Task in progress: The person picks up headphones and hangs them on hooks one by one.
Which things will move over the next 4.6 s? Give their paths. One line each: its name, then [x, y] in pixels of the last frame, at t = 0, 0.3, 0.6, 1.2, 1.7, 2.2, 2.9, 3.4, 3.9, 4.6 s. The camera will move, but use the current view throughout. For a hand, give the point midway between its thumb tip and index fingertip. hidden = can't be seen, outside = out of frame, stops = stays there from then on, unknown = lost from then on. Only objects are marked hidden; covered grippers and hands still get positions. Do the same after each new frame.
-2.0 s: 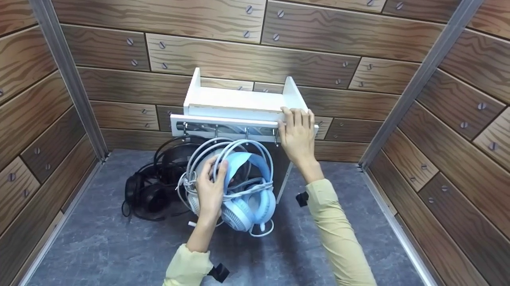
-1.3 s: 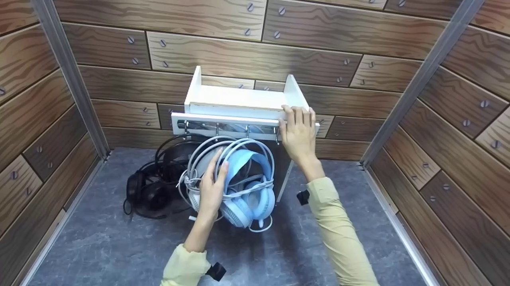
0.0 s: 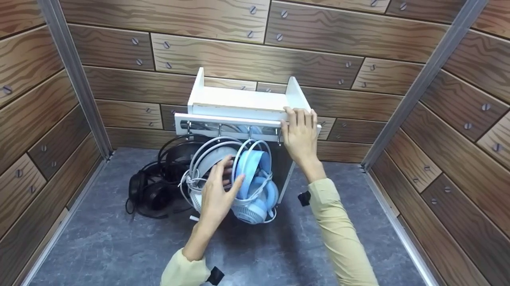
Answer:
left hand: [246, 168] [234, 166] [220, 167] [173, 168] [155, 175] [155, 179] [168, 189] [167, 192] [165, 194] [165, 202]

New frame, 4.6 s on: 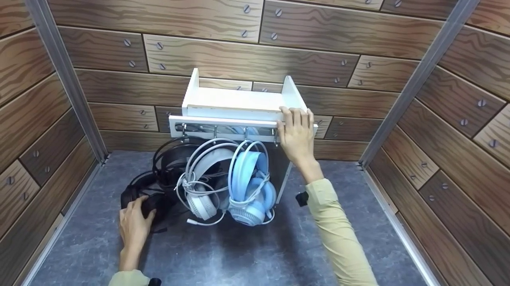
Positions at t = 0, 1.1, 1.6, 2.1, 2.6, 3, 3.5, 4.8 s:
black headphones: [147, 199] [147, 208] [147, 212] [146, 218] [145, 224] [146, 229] [146, 228] [141, 229]
left hand: [162, 205] [163, 215] [165, 221] [166, 227] [168, 230] [140, 216] [129, 220] [127, 227]

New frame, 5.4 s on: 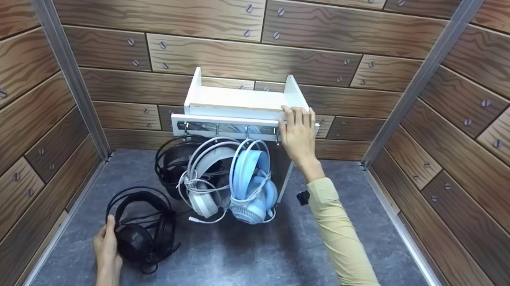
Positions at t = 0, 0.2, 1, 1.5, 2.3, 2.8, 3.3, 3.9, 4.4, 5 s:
black headphones: [143, 227] [142, 227] [131, 223] [122, 224] [130, 232] [142, 233] [163, 233] [183, 232] [199, 229] [214, 227]
left hand: [128, 218] [126, 218] [113, 219] [101, 224] [105, 227] [117, 225] [138, 223] [157, 219] [173, 212] [187, 208]

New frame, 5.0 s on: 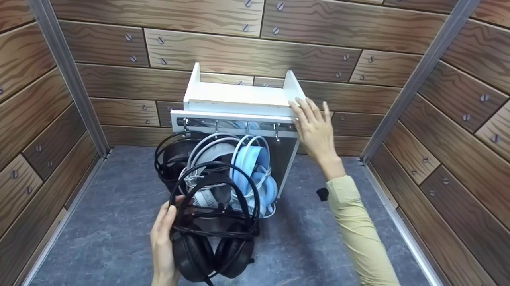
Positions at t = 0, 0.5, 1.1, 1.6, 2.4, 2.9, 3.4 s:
black headphones: [215, 222] [238, 216] [260, 207] [266, 202] [277, 191] [282, 187] hidden
left hand: [188, 204] [211, 195] [235, 189] [249, 187] [266, 177] [275, 172] unknown

